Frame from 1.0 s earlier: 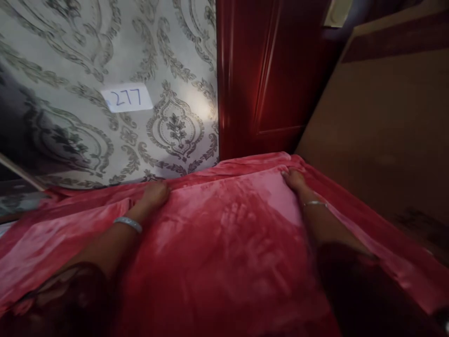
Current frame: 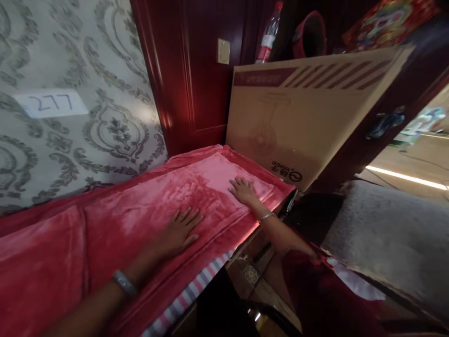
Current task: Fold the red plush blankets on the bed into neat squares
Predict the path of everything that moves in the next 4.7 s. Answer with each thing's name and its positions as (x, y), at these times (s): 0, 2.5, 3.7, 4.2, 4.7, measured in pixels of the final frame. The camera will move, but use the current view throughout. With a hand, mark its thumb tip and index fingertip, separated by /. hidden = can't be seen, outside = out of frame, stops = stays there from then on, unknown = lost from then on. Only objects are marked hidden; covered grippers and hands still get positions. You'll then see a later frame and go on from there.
red plush blanket: (130, 239) (103, 261) (114, 268) (103, 275) (101, 280)
left hand: (198, 236)/(203, 218) (31, 261)/(59, 241) unknown
right hand: (229, 189)/(230, 181) (208, 170)/(208, 171) (179, 260)/(164, 250) (157, 291)/(125, 286) (149, 301)/(116, 300)

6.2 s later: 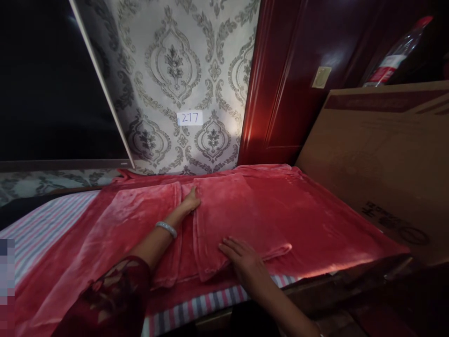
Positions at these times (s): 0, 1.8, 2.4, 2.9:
left hand: (201, 203)/(200, 189) (197, 172)/(193, 170) (177, 205)/(176, 195) (186, 207)/(187, 197)
right hand: (232, 259)/(215, 247) (224, 242)/(217, 222) (201, 266)/(197, 242) (167, 300)/(160, 264)

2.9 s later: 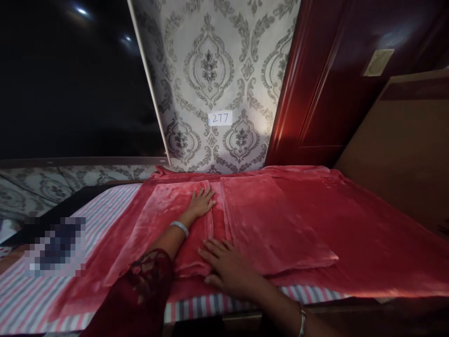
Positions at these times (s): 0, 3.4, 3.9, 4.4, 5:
red plush blanket: (221, 227) (261, 214) (267, 214) (260, 211) (250, 207)
left hand: (215, 202)/(216, 193) (262, 168)/(259, 170) (268, 174)/(263, 174) unknown
right hand: (204, 284)/(196, 251) (310, 233)/(303, 226) (315, 234)/(319, 223) (307, 234)/(311, 219) (333, 182)/(325, 156)

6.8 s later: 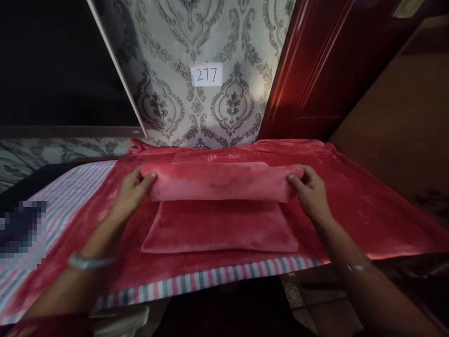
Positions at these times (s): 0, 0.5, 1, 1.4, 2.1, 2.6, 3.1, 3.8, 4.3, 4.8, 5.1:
left hand: (157, 174)/(155, 178) (176, 170)/(176, 172) (158, 223)/(156, 226) (154, 223)/(154, 225) (151, 232)/(152, 233) (172, 206)/(171, 203) (168, 202)/(167, 203) (156, 234)/(152, 232) (176, 172)/(173, 163) unknown
right hand: (288, 177)/(288, 172) (270, 175)/(267, 177) (292, 227)/(290, 235) (290, 234)/(289, 230) (287, 235)/(287, 238) (271, 206)/(269, 207) (278, 211)/(275, 210) (289, 233)/(285, 233) (270, 172)/(274, 156) (292, 208)/(288, 192) (298, 238)/(289, 218)

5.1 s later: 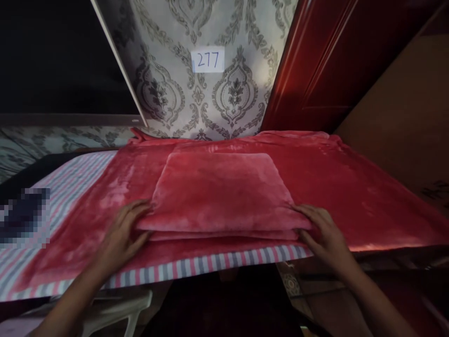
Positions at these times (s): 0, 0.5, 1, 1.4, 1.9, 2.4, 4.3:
left hand: (150, 229)/(154, 211) (163, 218)/(173, 197) (212, 210)/(207, 183) (212, 209)/(207, 184) (168, 220)/(167, 199) (154, 233)/(165, 212) unknown
right hand: (297, 226)/(290, 207) (288, 219)/(275, 204) (231, 209)/(231, 185) (231, 207)/(231, 185) (271, 217)/(269, 198) (279, 233)/(274, 210) (252, 157)/(254, 149)

